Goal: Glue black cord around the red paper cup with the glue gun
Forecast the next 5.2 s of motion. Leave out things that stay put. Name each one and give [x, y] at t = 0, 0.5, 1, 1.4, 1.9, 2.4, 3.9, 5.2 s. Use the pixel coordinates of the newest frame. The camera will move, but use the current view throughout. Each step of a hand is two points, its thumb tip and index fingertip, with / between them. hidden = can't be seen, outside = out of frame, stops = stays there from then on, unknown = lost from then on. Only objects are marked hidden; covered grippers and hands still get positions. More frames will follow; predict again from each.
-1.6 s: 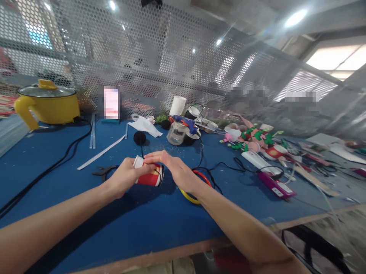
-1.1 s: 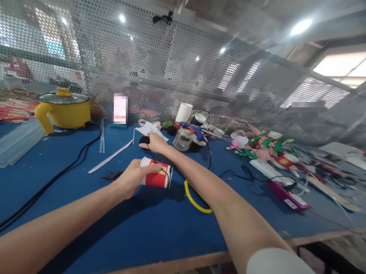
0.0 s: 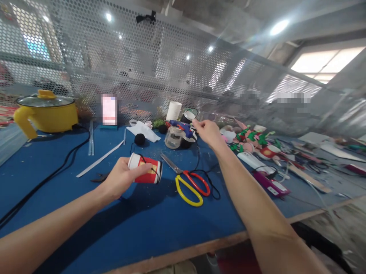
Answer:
red paper cup: [146, 169] [144, 167] [140, 162] [136, 159] stops
blue hot glue gun: [182, 127] [183, 126] [187, 144] [182, 161] [181, 164] [181, 164] [181, 163] [180, 166]
black cord: [141, 158] [141, 156] [136, 152] [133, 150] stops
left hand: [155, 166]/[152, 170] [153, 165]/[151, 170] [148, 158]/[142, 165] [146, 155]/[143, 160] [146, 154]/[142, 160] [145, 156]/[140, 164] stops
right hand: [191, 122]/[196, 130] [182, 127]/[183, 130] [181, 154]/[180, 156] [176, 171]/[180, 179] [177, 175]/[173, 177] [178, 170]/[175, 172] [179, 170]/[177, 173] [179, 172]/[175, 176]

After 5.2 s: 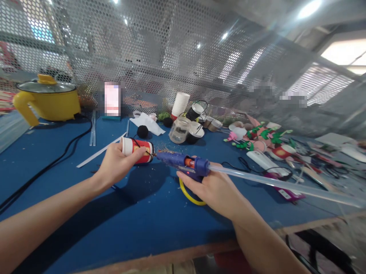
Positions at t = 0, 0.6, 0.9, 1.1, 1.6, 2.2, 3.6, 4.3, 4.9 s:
left hand: [149, 150]/[140, 160] [151, 158]/[143, 170] [149, 157]/[138, 170] [150, 159]/[141, 171] [150, 157]/[145, 166] [149, 155]/[143, 164] [149, 151]/[143, 158] [150, 153]/[147, 156] [148, 159]/[138, 171]

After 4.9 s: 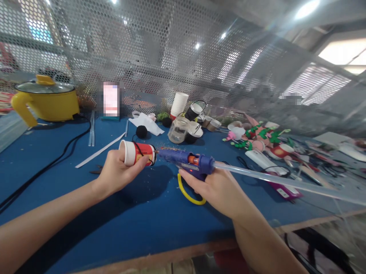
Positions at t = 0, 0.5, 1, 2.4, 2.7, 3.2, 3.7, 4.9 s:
red paper cup: [138, 154] [138, 155] [140, 156] [137, 152] [138, 154] [138, 154] [142, 161] [146, 165]
blue hot glue gun: [189, 160] [188, 159] [188, 157] [211, 128] [195, 113] [186, 120] stops
black cord: [136, 144] [137, 145] [139, 146] [135, 143] [135, 143] [136, 144] [146, 154] [164, 142]
left hand: [147, 159]/[137, 171] [149, 162]/[140, 172] [149, 163]/[140, 174] [147, 152]/[143, 157] [148, 153]/[141, 163] [148, 153]/[142, 162] [152, 166]/[148, 173] [157, 158]/[153, 164]
right hand: [184, 169]/[181, 170] [184, 167]/[180, 168] [183, 166]/[179, 167] [199, 139]/[202, 146] [190, 116]/[192, 120] [186, 114]/[186, 122] [146, 155]/[151, 156] [165, 139]/[163, 136]

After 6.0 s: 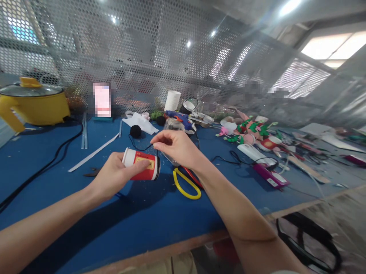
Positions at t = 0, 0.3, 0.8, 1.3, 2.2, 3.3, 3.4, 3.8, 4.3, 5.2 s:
red paper cup: [141, 165] [142, 165] [141, 164] [135, 160] [136, 163] stops
black cord: [151, 145] [150, 147] [149, 149] [153, 153] [153, 163] [153, 164] [153, 164] stops
left hand: [152, 166]/[150, 165] [152, 162]/[150, 166] [150, 161]/[148, 164] [144, 148]/[147, 150] [147, 156]/[146, 160] [147, 157]/[145, 161] [147, 155]/[145, 159] [146, 154]/[145, 157] [145, 152]/[145, 155] [146, 154]/[145, 159]
right hand: [154, 145]/[151, 144] [154, 147]/[150, 147] [153, 150]/[150, 149] [156, 148]/[155, 154] [156, 164]/[156, 168] [156, 165]/[155, 170] [155, 163]/[154, 169] [155, 166]/[154, 170] [154, 167]/[153, 170] [150, 165]/[155, 169]

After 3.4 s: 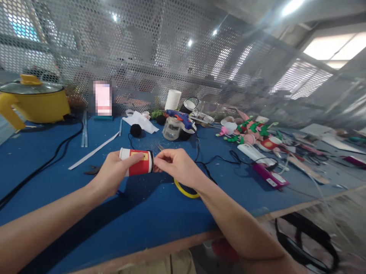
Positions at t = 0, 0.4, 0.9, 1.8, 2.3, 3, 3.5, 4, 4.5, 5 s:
red paper cup: [136, 162] [136, 163] [136, 163] [136, 162] [139, 159] [142, 158] [139, 162] [135, 156] [130, 148] [131, 145]
black cord: [153, 162] [152, 162] [152, 162] [152, 159] [157, 156] [157, 161] [152, 165] [149, 159] [145, 150] [144, 149]
left hand: [146, 153]/[145, 158] [146, 153]/[145, 156] [145, 151]/[145, 154] [146, 153]/[145, 157] [148, 164]/[149, 165] [150, 167]/[151, 167] [147, 158]/[146, 164] [144, 153]/[144, 157] [139, 149]/[133, 160] [140, 146]/[140, 155]
right hand: [155, 162]/[154, 168] [155, 165]/[153, 169] [154, 166]/[152, 168] [150, 163]/[154, 168] [158, 144]/[152, 151] [163, 149]/[142, 150] [168, 148]/[140, 154] [169, 137]/[160, 146] [180, 118]/[183, 118] [175, 119]/[178, 123]

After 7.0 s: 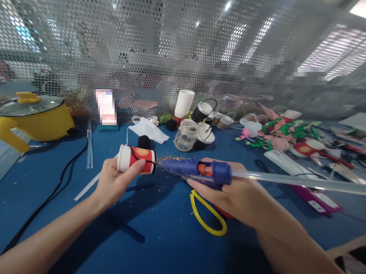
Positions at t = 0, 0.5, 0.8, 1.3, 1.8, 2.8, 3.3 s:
red paper cup: [137, 161] [137, 163] [137, 164] stops
blue hot glue gun: [199, 170] [200, 170] [200, 168] [199, 166] stops
black cord: [153, 161] [153, 163] [153, 164] [153, 165] stops
left hand: [145, 162]/[142, 173] [144, 167]/[130, 185] [145, 170]/[134, 186] [145, 171]/[137, 185] [146, 173]/[141, 184] stops
right hand: [196, 178]/[190, 183] [200, 177]/[189, 183] [204, 177]/[191, 178] [203, 176]/[187, 174] [200, 174]/[185, 173] [197, 171]/[186, 173] [199, 179]/[183, 173]

